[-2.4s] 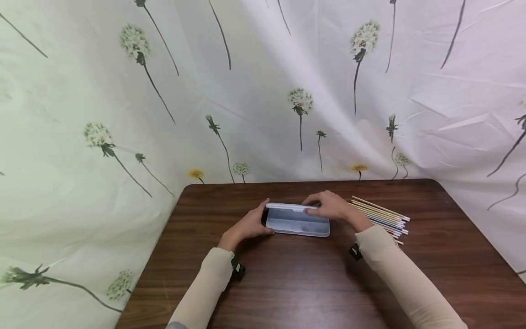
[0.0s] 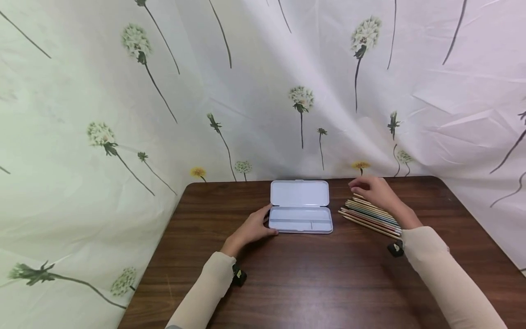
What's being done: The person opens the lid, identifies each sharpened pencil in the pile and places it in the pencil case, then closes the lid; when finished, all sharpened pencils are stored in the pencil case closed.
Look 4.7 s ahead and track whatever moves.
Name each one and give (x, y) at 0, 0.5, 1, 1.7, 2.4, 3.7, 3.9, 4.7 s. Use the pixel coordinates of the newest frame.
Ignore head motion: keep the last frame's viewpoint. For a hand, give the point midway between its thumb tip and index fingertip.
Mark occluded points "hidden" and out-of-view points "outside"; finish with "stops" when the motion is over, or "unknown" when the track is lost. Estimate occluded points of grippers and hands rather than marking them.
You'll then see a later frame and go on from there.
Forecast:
yellow pencil: (372, 228) (372, 228) (372, 228) (374, 229) (370, 222) (313, 200) (306, 203) (301, 216)
right hand: (340, 187) (361, 212) (370, 229) (370, 233) (366, 224) (311, 201) (304, 203) (296, 214)

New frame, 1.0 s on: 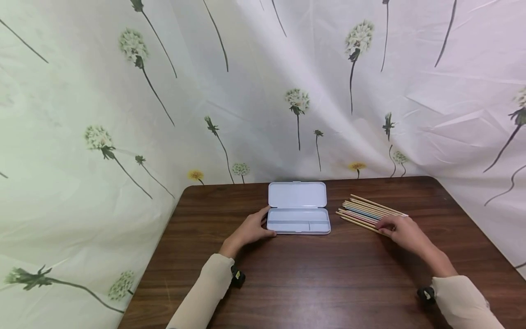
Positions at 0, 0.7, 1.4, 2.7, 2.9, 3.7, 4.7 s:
yellow pencil: (371, 228) (370, 229) (367, 222) (310, 201) (303, 204) (298, 217) hidden
right hand: (367, 229) (367, 233) (363, 224) (309, 202) (302, 204) (294, 215) (294, 218)

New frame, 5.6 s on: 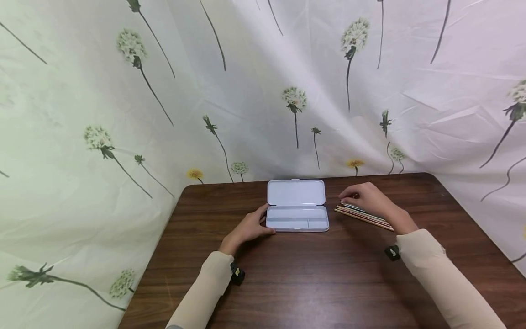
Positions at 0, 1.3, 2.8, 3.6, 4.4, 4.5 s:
red pencil: (366, 217) (366, 217) (363, 209) (320, 193) (300, 207) (300, 208)
right hand: (331, 200) (362, 218) (360, 212) (320, 194) (297, 207) (296, 208)

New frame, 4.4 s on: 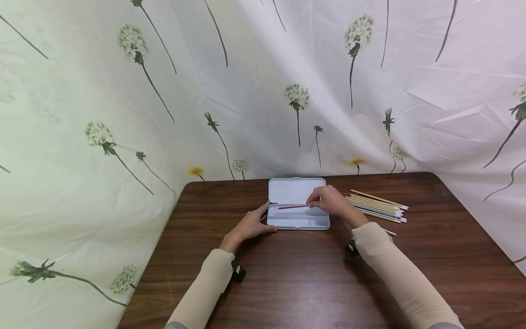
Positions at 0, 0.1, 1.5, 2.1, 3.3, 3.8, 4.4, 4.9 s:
right hand: (298, 205) (297, 206) (297, 211) (327, 193) (375, 215) (375, 216) (377, 218) (373, 211)

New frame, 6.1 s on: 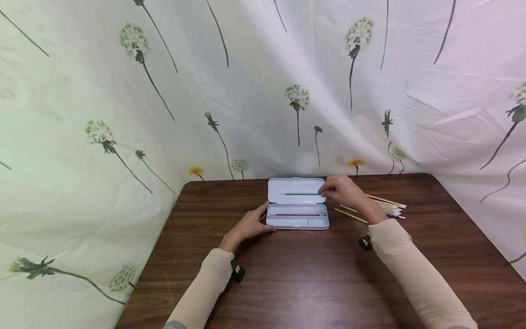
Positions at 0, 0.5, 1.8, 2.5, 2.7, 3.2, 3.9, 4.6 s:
teal pencil: (307, 194) (299, 203) (297, 213) stops
right hand: (310, 194) (301, 203) (303, 204) (347, 191) (360, 195) (373, 205) (372, 209) (373, 211)

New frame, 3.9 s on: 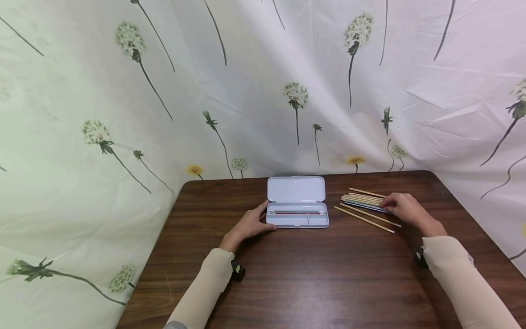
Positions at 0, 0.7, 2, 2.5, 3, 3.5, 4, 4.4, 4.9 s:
teal pencil: (371, 207) (371, 207) (346, 194) (318, 192) (300, 201) (296, 207) stops
right hand: (372, 207) (373, 209) (351, 198) (322, 193) (304, 199) (299, 205) (298, 208) (299, 208) (311, 198)

